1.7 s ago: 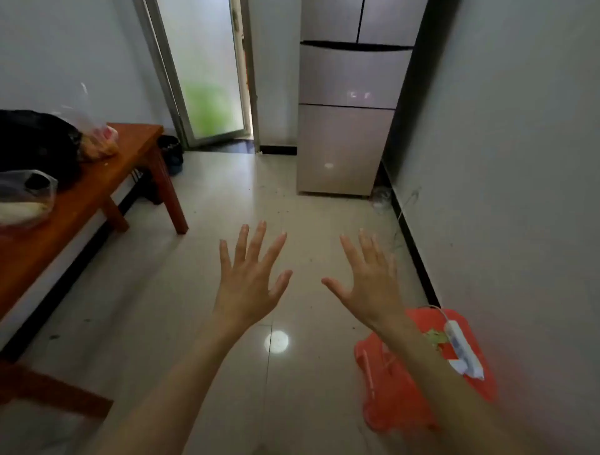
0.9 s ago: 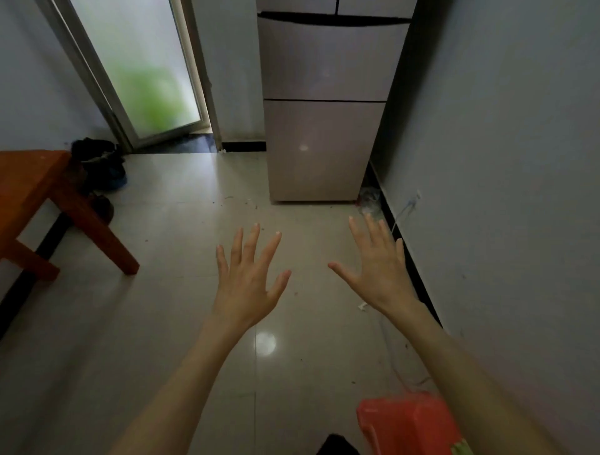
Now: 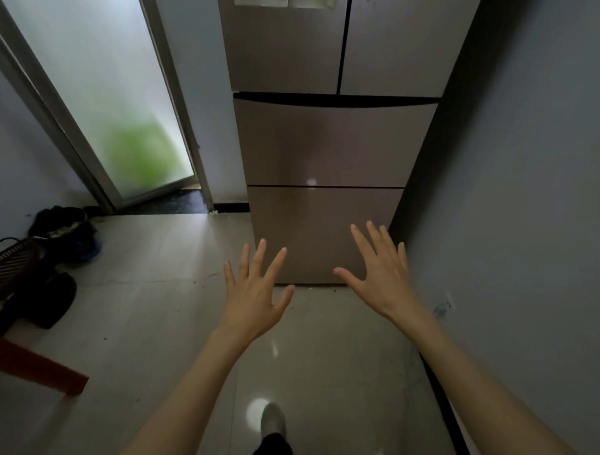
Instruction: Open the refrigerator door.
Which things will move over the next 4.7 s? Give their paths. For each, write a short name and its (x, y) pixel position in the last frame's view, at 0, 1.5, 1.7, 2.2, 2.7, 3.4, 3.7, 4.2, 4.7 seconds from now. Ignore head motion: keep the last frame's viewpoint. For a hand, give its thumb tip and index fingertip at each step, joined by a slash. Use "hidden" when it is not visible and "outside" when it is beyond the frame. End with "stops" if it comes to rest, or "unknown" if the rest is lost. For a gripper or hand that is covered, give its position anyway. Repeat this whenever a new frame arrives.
left upper refrigerator door: (286, 42) outside (279, 1) outside outside outside outside outside (194, 1)
left hand: (293, 286)/(282, 243) (316, 78)/(320, 89) (316, 78)/(319, 90) (314, 88)/(317, 96) (283, 100)/(287, 108) (228, 89)/(206, 63) (207, 72)/(178, 27) (154, 69)/(122, 26) (189, 45)/(175, 4)
right hand: (336, 266)/(355, 220) (355, 82)/(366, 53) (355, 84)/(367, 52) (353, 88)/(365, 52) (333, 66)/(342, 63) (264, 84)/(256, 71) (235, 61)/(230, 41) (197, 78)/(180, 48) (234, 53)/(232, 20)

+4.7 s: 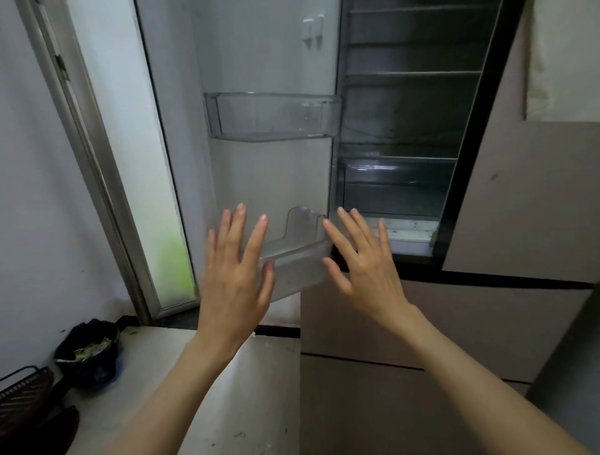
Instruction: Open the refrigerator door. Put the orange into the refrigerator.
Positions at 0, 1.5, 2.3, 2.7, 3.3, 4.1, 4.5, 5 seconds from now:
right upper refrigerator door: (534, 159) outside outside outside outside outside outside hidden
left hand: (269, 260)/(260, 215) (494, 209)/(488, 168) outside outside outside outside outside outside
right hand: (325, 256)/(327, 218) (505, 212)/(536, 175) outside outside outside outside outside/(452, 448) outside

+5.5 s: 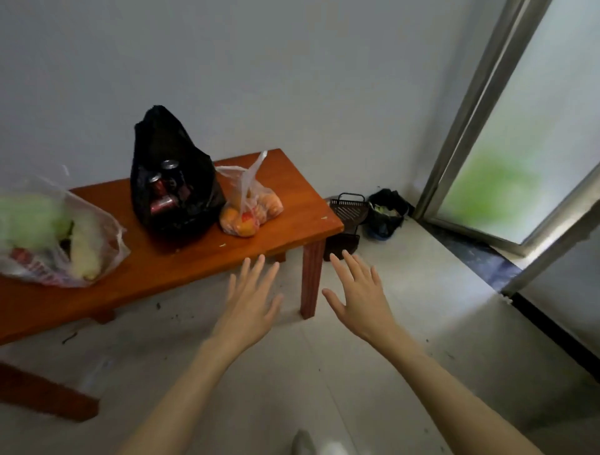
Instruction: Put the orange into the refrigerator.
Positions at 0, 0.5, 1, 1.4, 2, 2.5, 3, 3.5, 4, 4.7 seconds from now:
small translucent plastic bag with red print: (248, 205) (248, 205) (248, 205) (243, 200) (251, 179) (255, 187) (252, 199) (246, 194) stops
yellowish orange: hidden hidden hidden hidden hidden (245, 214) (245, 214) (243, 220) (238, 223) (293, 193)
dark mottled orange: hidden hidden hidden (252, 205) (252, 205) (252, 205) (252, 205) (251, 211) (252, 213) (327, 212)
left hand: (282, 290)/(276, 257) (248, 219)/(243, 195) (257, 179)/(249, 155) (228, 178)/(227, 182) (254, 176)/(258, 176) (250, 212)/(247, 220) (233, 227)/(238, 231) (248, 229)/(244, 219) (250, 232)/(243, 220) (299, 204)/(296, 182)
right hand: (322, 286)/(333, 250) (279, 211)/(285, 192) (262, 190)/(265, 185) (252, 188)/(256, 194) (280, 191)/(282, 198) (252, 184)/(255, 189) (272, 206)/(271, 201) (252, 213)/(251, 199) (250, 223)/(252, 205) (314, 214)/(338, 198)

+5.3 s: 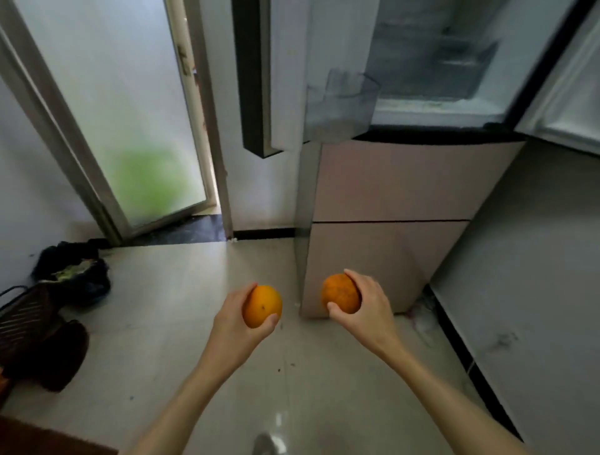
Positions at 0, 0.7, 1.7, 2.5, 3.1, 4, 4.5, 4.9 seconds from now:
clear plastic crisper drawer: (431, 68) (431, 68) (428, 58) (440, 52) (422, 61) (438, 73) stops
yellowish orange: (262, 306) (419, 153) (410, 38) (430, 7) (408, 36) (442, 26) (420, 46) (405, 85)
dark mottled orange: (341, 294) (465, 155) (456, 46) (485, 11) (454, 43) (490, 25) (440, 50) (422, 85)
left hand: (274, 317)/(257, 280) (429, 151)/(414, 133) (412, 23)/(406, 36) outside (411, 19)/(411, 35) (457, 11)/(439, 13) (437, 31)/(425, 33) (441, 23)/(429, 35)
right hand: (325, 303)/(342, 267) (458, 151)/(474, 133) (465, 33)/(459, 38) outside/(486, 1) (466, 24)/(449, 39) (502, 7)/(493, 12) (442, 32)/(443, 37) (455, 22)/(448, 40)

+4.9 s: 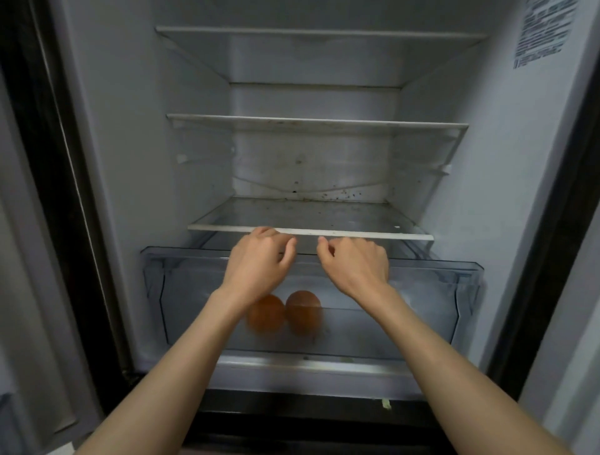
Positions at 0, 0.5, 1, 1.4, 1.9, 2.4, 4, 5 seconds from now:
left hand: (293, 236)/(290, 246) (220, 403)/(214, 339) unknown
right hand: (322, 232)/(329, 251) (256, 369)/(269, 310) unknown

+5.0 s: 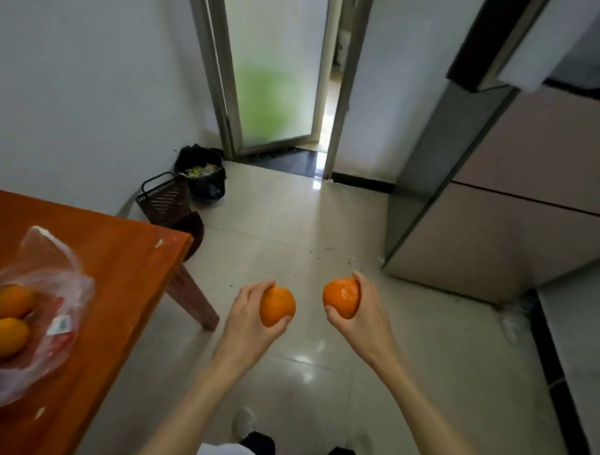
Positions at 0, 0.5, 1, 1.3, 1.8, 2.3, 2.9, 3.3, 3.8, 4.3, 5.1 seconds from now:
round orange: (277, 307) (489, 325) outside outside outside outside outside outside hidden hidden hidden
glossy reddish orange: (342, 296) (579, 336) outside outside outside outside outside outside hidden hidden hidden
left hand: (292, 314)/(275, 276) (530, 344)/(513, 301) outside outside outside outside outside outside (500, 281)/(467, 256) (243, 332)/(193, 318) outside
right hand: (323, 306)/(352, 266) (579, 340)/outside outside outside outside outside outside outside (524, 243)/(494, 202) (272, 273)/(236, 231) outside

